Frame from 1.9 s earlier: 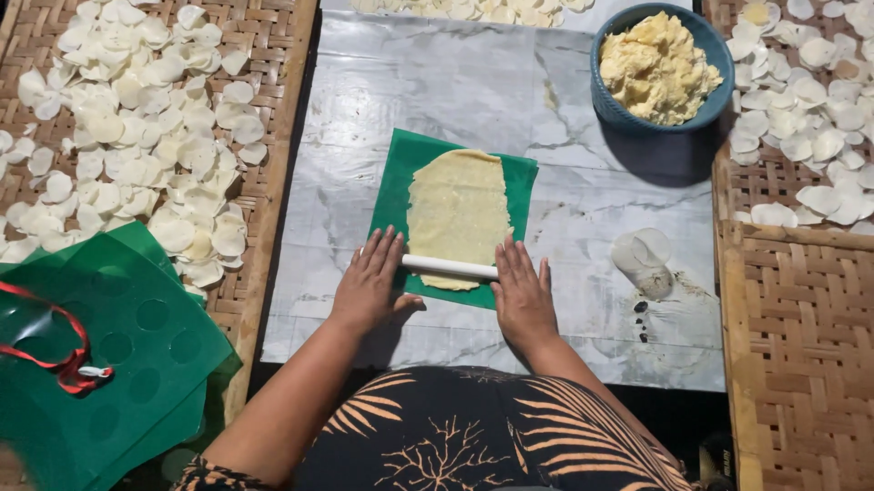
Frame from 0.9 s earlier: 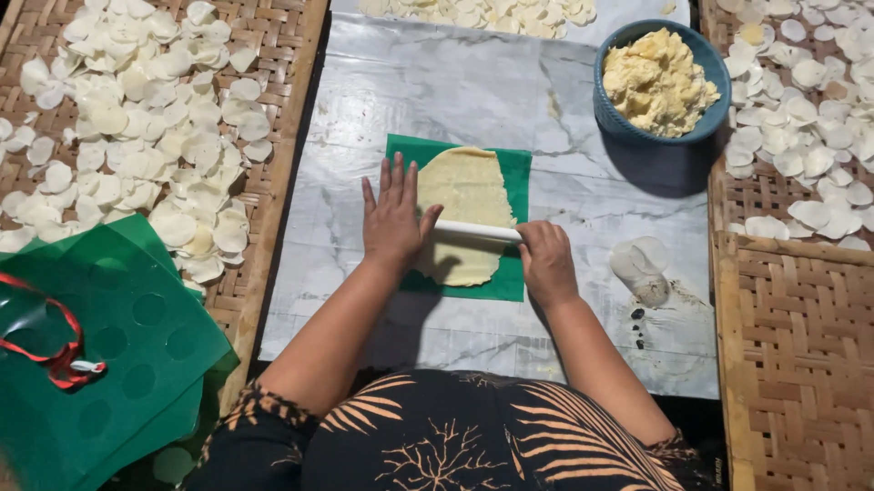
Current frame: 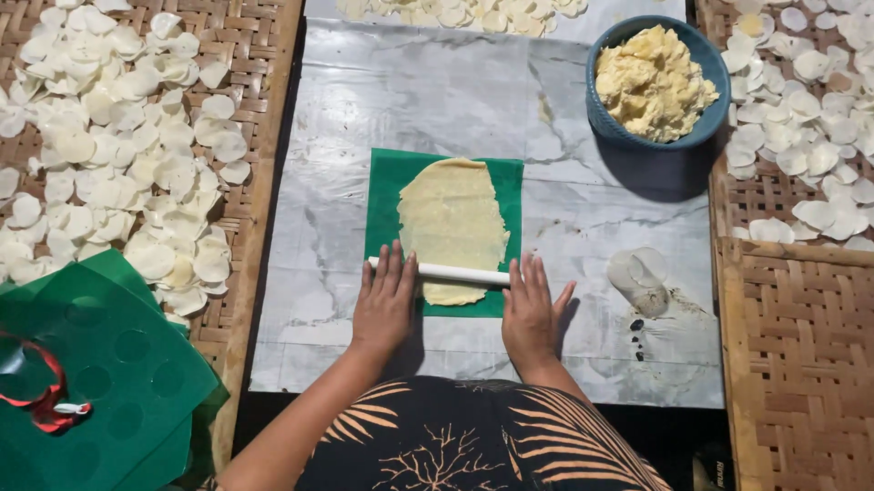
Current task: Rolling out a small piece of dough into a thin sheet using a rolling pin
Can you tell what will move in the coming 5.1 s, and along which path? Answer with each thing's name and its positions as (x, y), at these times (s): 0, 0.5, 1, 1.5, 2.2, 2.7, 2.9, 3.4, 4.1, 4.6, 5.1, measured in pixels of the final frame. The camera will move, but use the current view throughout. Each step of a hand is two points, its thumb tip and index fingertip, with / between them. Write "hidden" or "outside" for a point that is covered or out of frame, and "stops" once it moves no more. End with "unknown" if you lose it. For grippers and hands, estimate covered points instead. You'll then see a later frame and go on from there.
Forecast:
white rolling pin: (457, 274) (468, 230) (471, 216) (464, 249) (448, 282) (442, 307) (449, 285) (449, 209) (447, 182) (460, 208) (462, 185)
pale yellow dough sheet: (452, 230) (453, 234) (455, 232) (452, 231) (451, 231) (449, 235) (449, 238) (447, 230) (446, 214) (448, 242) (450, 243)
green plastic mat: (444, 233) (444, 233) (444, 233) (444, 233) (444, 233) (444, 233) (444, 233) (444, 233) (439, 214) (449, 241) (446, 241)
left hand: (413, 294)/(414, 255) (449, 191)/(431, 155) (454, 163)/(432, 123) (424, 202)/(404, 167) (403, 264)/(389, 225) (385, 315)/(396, 295) (396, 286)/(399, 274) (415, 199)/(396, 169) (417, 153)/(404, 130) (437, 202)/(425, 166) (444, 144)/(430, 115)
right hand: (504, 290)/(511, 260) (498, 201)/(520, 171) (507, 172)/(528, 140) (509, 223)/(527, 191) (491, 270)/(501, 232) (494, 314)/(491, 290) (503, 296)/(503, 276) (473, 205)/(499, 167) (471, 163)/(499, 134) (467, 219)/(491, 181) (471, 156)/(490, 126)

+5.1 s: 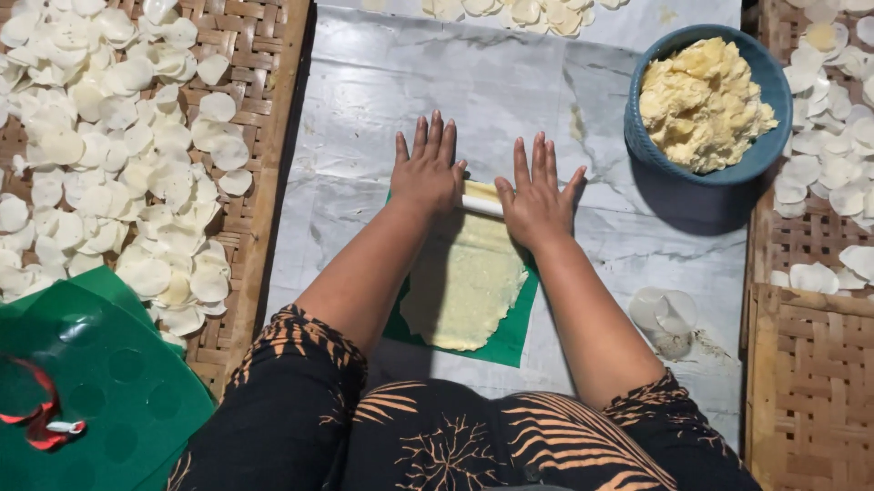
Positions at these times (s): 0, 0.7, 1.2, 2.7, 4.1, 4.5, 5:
white rolling pin: (482, 206) (479, 206) (478, 190) (488, 176) (493, 280) (502, 256) (500, 268)
left hand: (465, 160)/(452, 125) (463, 168)/(440, 123) (466, 127)/(443, 90) (483, 181)/(468, 166) (486, 264)/(484, 223) (504, 199)/(488, 155) (472, 280)/(477, 243)
right hand: (495, 177)/(518, 142) (496, 187)/(530, 143) (483, 179)/(492, 180) (538, 295)/(538, 298) (527, 279)/(559, 249) (534, 217)/(567, 186) (533, 290)/(559, 257)

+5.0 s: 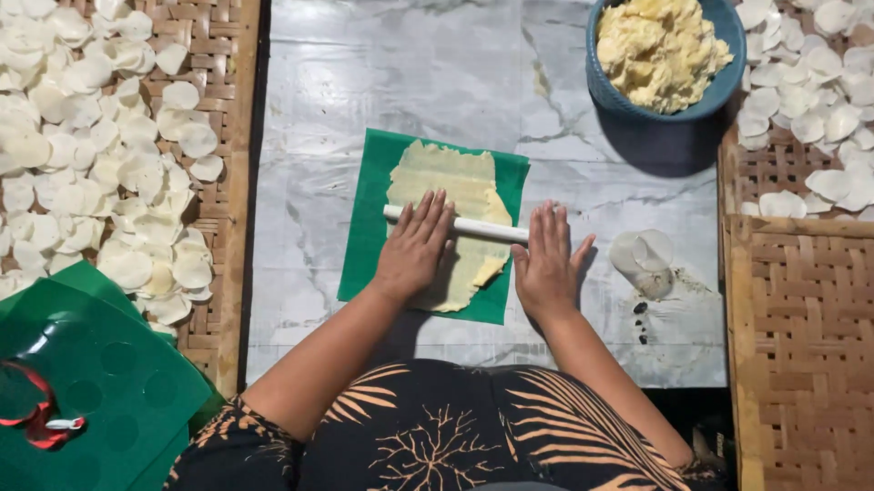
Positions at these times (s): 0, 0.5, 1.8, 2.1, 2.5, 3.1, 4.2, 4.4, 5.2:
white rolling pin: (478, 228) (483, 191) (484, 162) (483, 185) (482, 161) (476, 148) (474, 190) (475, 203) (471, 219)
pale yellow dough sheet: (447, 226) (449, 220) (456, 210) (458, 217) (453, 212) (443, 205) (443, 205) (436, 202) (440, 212)
left hand: (452, 243)/(453, 205) (467, 159)/(453, 122) (464, 128)/(453, 82) (458, 192)/(445, 141) (456, 116)/(426, 68) (425, 149)/(423, 137) (433, 223)/(432, 198) (432, 193)/(432, 161) (430, 187)/(417, 146)
right hand: (511, 245)/(534, 210) (521, 158)/(549, 135) (509, 133)/(548, 93) (501, 202)/(540, 160) (508, 145)/(541, 111) (537, 164)/(540, 145) (522, 206)/(521, 185) (517, 217)/(514, 195) (514, 187)/(533, 156)

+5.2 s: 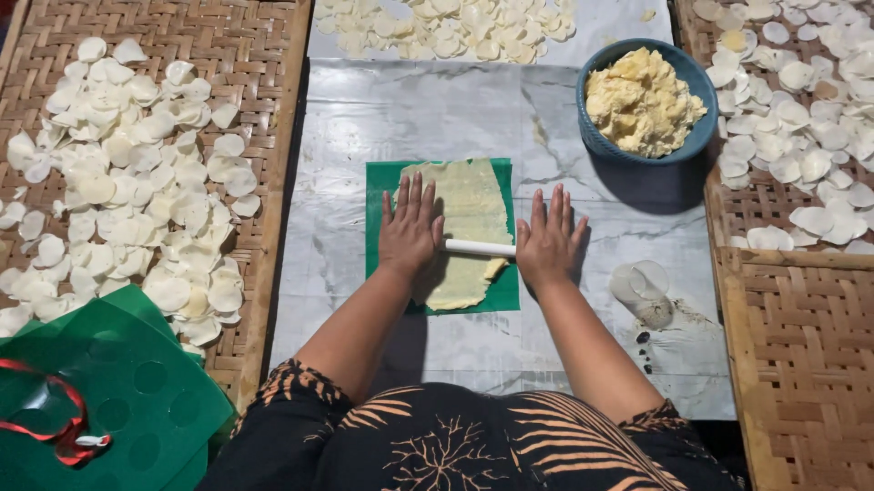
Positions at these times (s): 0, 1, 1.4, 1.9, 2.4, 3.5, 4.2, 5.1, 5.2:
white rolling pin: (481, 248) (479, 281) (480, 276) (479, 275) (477, 277) (478, 295) (475, 343) (460, 391) (468, 386)
left hand: (444, 219)/(432, 183) (443, 267)/(434, 233) (445, 257)/(433, 219) (446, 260)/(431, 227) (445, 263)/(433, 230) (432, 250)/(415, 220) (423, 354)/(422, 316) (420, 360)/(429, 335) (430, 353)/(443, 332)
right hand: (519, 219)/(536, 192) (513, 279)/(536, 247) (513, 266)/(538, 233) (508, 264)/(534, 232) (505, 268)/(533, 235) (524, 251)/(541, 226) (514, 352)/(534, 312) (479, 339)/(484, 338) (485, 329)/(484, 325)

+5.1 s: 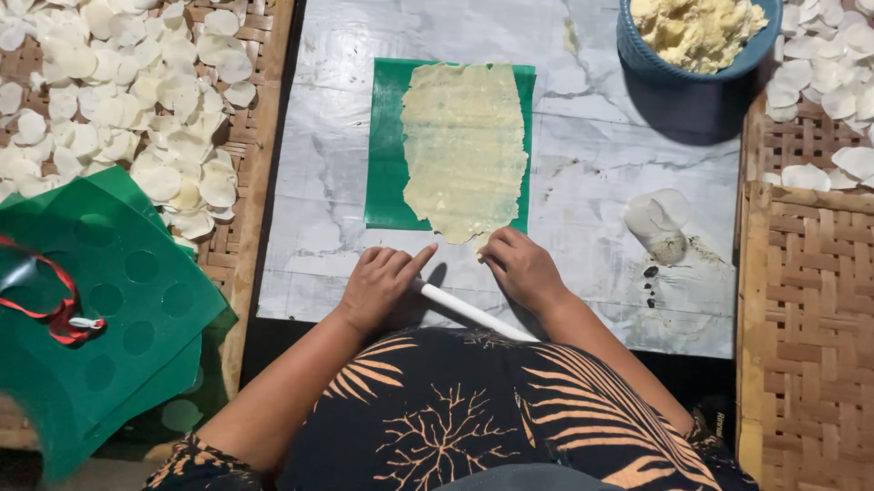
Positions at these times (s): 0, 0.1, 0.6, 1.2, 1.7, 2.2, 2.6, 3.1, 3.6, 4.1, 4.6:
white rolling pin: (457, 306) (466, 301) (493, 284) (489, 225) (500, 195) (496, 222) (491, 207) (491, 200) (485, 254) (473, 247) (480, 241)
small lump of dough: hidden hidden hidden hidden hidden hidden hidden hidden hidden (653, 6) outside
left hand: (419, 273)/(431, 247) (429, 266)/(445, 246) (447, 241)/(463, 227) (452, 213)/(459, 185) (473, 166)/(469, 128) (458, 226)/(453, 184) (462, 201)/(453, 164) (464, 184)/(454, 146) (438, 231)/(443, 223) (422, 230)/(431, 219) (428, 227)/(450, 202)
right hand: (482, 258)/(487, 258) (489, 248)/(488, 245) (530, 205)/(531, 196) (522, 235)/(533, 220) (539, 180)/(561, 152) (525, 238)/(554, 200) (527, 201)/(556, 168) (526, 190)/(555, 154) (575, 196)/(576, 189) (644, 43)/(643, 1) (665, 5)/outside

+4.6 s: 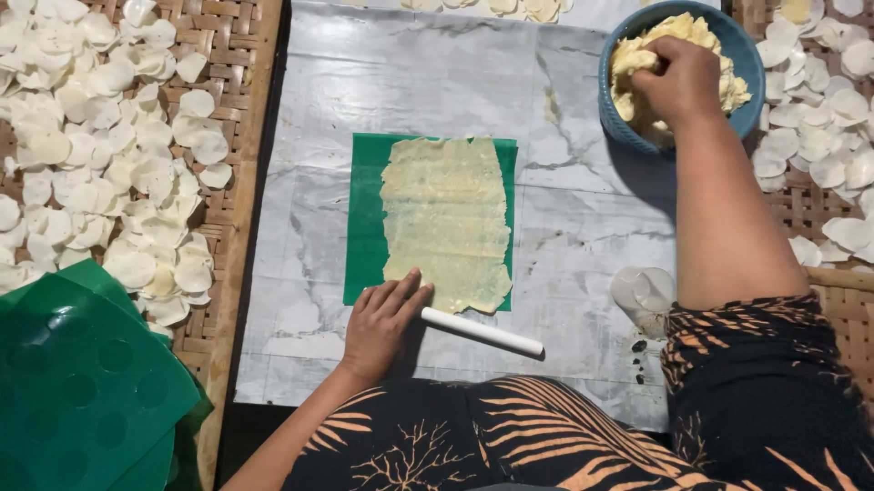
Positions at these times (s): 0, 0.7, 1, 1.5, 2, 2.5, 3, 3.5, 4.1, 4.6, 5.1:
white rolling pin: (460, 326) (446, 342) (458, 327) (491, 228) (487, 237) (482, 246) (487, 248) (485, 267) (484, 279) (477, 308) (479, 279)
small lump of dough: (634, 64) (527, 225) (505, 242) (509, 239) (507, 240) (504, 248) (506, 251) (504, 256) (506, 262) (502, 271) (504, 269)
left hand: (407, 312)/(429, 286) (401, 307)/(409, 305) (402, 307)/(408, 304) (445, 221)/(462, 202) (454, 239)/(453, 208) (449, 255)/(445, 218) (456, 229)/(440, 201) (449, 236)/(437, 194) (448, 227)/(430, 184) (437, 299)/(425, 259) (439, 239)/(421, 198)
right hand: (643, 77)/(642, 61) (535, 219)/(540, 198) (531, 232)/(541, 215) (540, 226)/(555, 210) (527, 234)/(548, 204) (524, 251)/(547, 219) (530, 234)/(556, 212) (536, 240)/(559, 209) (536, 234)/(555, 204) (525, 297)/(549, 262) (526, 241)/(552, 209)

